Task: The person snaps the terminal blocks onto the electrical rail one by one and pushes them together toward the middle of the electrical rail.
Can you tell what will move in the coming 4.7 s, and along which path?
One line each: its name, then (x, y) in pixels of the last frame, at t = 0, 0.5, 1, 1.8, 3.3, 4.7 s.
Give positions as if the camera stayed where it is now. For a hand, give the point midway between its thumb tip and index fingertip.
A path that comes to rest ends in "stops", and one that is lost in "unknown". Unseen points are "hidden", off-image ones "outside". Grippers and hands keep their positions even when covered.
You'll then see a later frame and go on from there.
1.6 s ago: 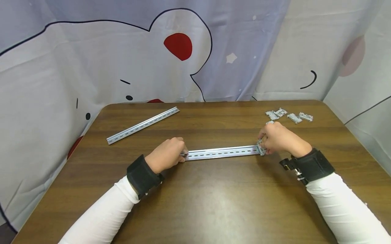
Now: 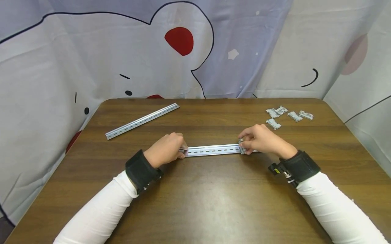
grey terminal block: (242, 147) (228, 148) (221, 148) (214, 148) stops
right hand: (236, 142) (223, 143) (215, 144) (208, 145) (235, 128) (273, 124)

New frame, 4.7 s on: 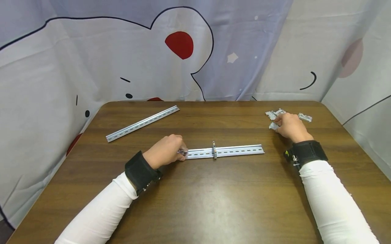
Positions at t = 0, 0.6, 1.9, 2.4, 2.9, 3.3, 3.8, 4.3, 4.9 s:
grey terminal block: (274, 126) (274, 127) (278, 145) (272, 148) (268, 148) (264, 149) (262, 148) stops
right hand: (272, 126) (271, 127) (272, 141) (266, 145) (262, 145) (261, 145) (258, 143) stops

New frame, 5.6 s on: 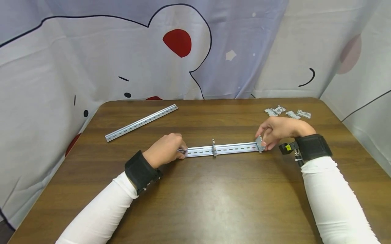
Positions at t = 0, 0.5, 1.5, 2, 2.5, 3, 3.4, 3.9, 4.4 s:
grey terminal block: (260, 144) (254, 144) (232, 147) (222, 148) (217, 149) stops
right hand: (256, 141) (250, 142) (229, 144) (219, 144) (213, 145) (211, 145) (211, 144) (220, 139) (234, 133)

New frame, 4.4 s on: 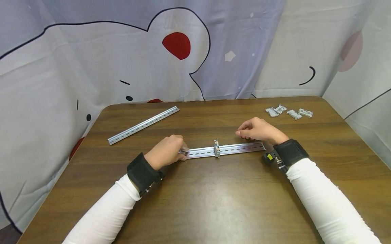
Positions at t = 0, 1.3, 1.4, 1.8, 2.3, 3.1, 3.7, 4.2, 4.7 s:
grey terminal block: (272, 112) (272, 112) (269, 112) (267, 119) (269, 124) (272, 131) (273, 134) (274, 143) (272, 145)
right hand: (235, 133) (256, 124) (256, 124) (258, 125) (265, 125) (264, 127) (267, 129) (266, 140) (264, 142)

